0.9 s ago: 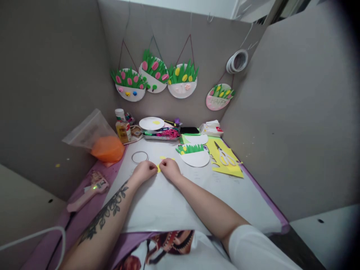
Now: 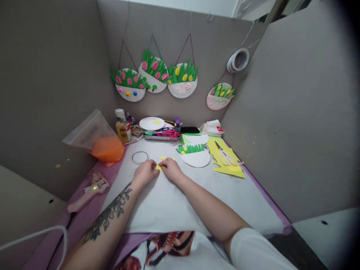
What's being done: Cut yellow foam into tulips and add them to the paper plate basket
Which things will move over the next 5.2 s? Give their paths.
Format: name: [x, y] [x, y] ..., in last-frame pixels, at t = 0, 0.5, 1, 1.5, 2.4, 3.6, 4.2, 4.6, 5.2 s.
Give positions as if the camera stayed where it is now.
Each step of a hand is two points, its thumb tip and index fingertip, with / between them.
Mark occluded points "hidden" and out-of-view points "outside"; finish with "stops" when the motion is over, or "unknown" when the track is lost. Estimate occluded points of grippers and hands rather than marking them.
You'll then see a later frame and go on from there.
right hand: [163, 166]/[158, 166] [164, 166]/[158, 166] [164, 166]/[159, 166] [164, 165]/[161, 166] [166, 163]/[169, 159] [164, 170]/[158, 169] [164, 171]/[159, 172] stops

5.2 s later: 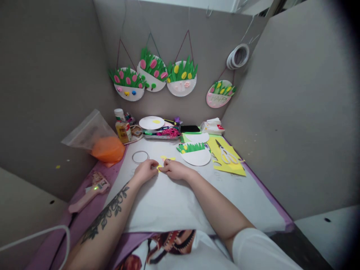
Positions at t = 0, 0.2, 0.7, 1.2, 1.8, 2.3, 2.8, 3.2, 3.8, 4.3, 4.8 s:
small yellow foam tulip piece: [159, 169] [159, 169] [159, 169] [159, 168] [159, 167] [158, 168] [162, 161] [163, 160] [159, 161] [158, 158] [161, 159]
left hand: [156, 170]/[158, 165] [156, 170]/[158, 165] [156, 170]/[158, 165] [158, 170]/[158, 165] [157, 170]/[158, 164] [157, 170]/[157, 162] [160, 168]/[160, 164] [160, 165]/[160, 166] [156, 162]/[157, 164] [157, 160]/[158, 162] [160, 161]/[161, 165]
right hand: [164, 172]/[159, 174] [164, 172]/[159, 174] [164, 172]/[159, 174] [162, 171]/[158, 172] [164, 165]/[160, 164] [160, 165]/[159, 165] [163, 158]/[164, 155] [164, 157]/[162, 155] [161, 163]/[160, 161] [158, 162]/[159, 165] [162, 159]/[161, 162]

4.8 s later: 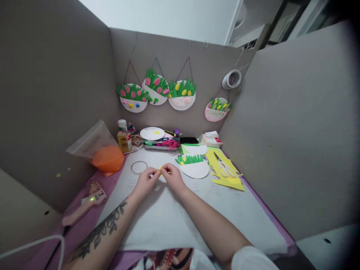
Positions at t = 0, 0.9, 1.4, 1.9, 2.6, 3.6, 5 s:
small yellow foam tulip piece: [161, 170] [158, 170] [172, 158] [168, 165] [169, 166] [168, 166] [168, 163]
white-handled scissors: [224, 167] [224, 166] [192, 170] [185, 181] [184, 182] [185, 182] [182, 182]
left hand: [160, 172]/[161, 176] [159, 170]/[157, 175] [173, 157]/[172, 162] [169, 164]/[168, 168] [169, 165]/[168, 169] [169, 167]/[167, 171] [170, 164]/[169, 168]
right hand: [162, 170]/[161, 173] [224, 169]/[229, 171] [191, 177]/[190, 180] [183, 194]/[186, 191] [183, 193]/[186, 193] [184, 196]/[186, 193] [179, 198]/[183, 193]

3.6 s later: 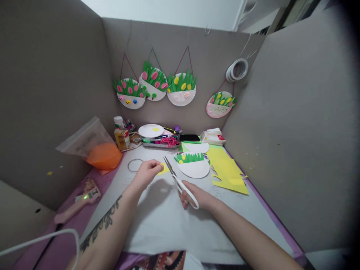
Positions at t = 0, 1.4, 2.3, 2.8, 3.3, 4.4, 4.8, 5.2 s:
small yellow foam tulip piece: [163, 166] [163, 163] [163, 163] [163, 164] [179, 183] [170, 167] [162, 162] [161, 162]
white-handled scissors: [179, 184] [176, 184] [176, 183] [179, 180] [187, 173] [187, 171] [176, 181] [175, 182]
left hand: [164, 166]/[162, 171] [164, 163]/[164, 168] [164, 163]/[164, 168] [164, 164]/[164, 168] [177, 184]/[177, 189] [173, 169]/[170, 175] [164, 162]/[164, 164] [164, 163]/[164, 166]
right hand: [179, 197]/[182, 194] [174, 199]/[178, 194] [175, 199]/[178, 194] [179, 191]/[181, 190] [182, 184]/[187, 178] [179, 179]/[185, 178] [172, 193]/[177, 190] [172, 197]/[177, 191]

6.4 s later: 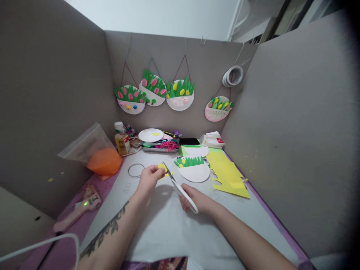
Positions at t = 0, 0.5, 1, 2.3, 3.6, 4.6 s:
small yellow foam tulip piece: [162, 167] [162, 168] [163, 170] [166, 176] [168, 173] [158, 168]
white-handled scissors: [178, 187] [179, 187] [180, 186] [184, 186] [181, 177] [173, 186]
left hand: [166, 169]/[164, 172] [166, 170]/[164, 173] [166, 171]/[164, 174] [166, 180]/[165, 182] [171, 174]/[169, 177] [161, 167]/[162, 169]
right hand: [181, 205]/[183, 198] [185, 204]/[185, 198] [187, 203]/[188, 198] [193, 201]/[191, 194] [177, 186]/[182, 184] [172, 202]/[177, 196]

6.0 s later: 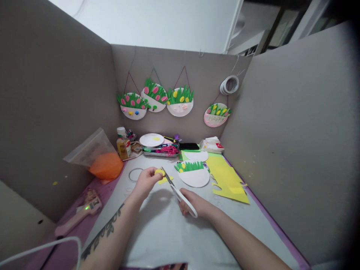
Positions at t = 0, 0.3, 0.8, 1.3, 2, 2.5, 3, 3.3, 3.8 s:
small yellow foam tulip piece: [160, 173] [160, 174] [160, 175] [160, 178] [161, 178] [172, 188] [171, 179] [161, 173] [160, 174]
white-handled scissors: [177, 192] [177, 191] [178, 192] [180, 194] [180, 190] [181, 180] [183, 179] [176, 190] [175, 191]
left hand: [162, 174]/[162, 176] [162, 175]/[162, 176] [163, 178]/[162, 180] [163, 180]/[163, 182] [163, 181]/[164, 182] [171, 191]/[175, 193] [172, 179]/[173, 183] [163, 172]/[163, 175] [162, 173]/[161, 176]
right hand: [181, 209]/[180, 201] [182, 208]/[182, 202] [185, 212]/[183, 203] [188, 211]/[185, 203] [188, 207]/[186, 199] [175, 192]/[182, 186] [176, 188]/[183, 185] [176, 205]/[179, 198] [176, 208]/[179, 202]

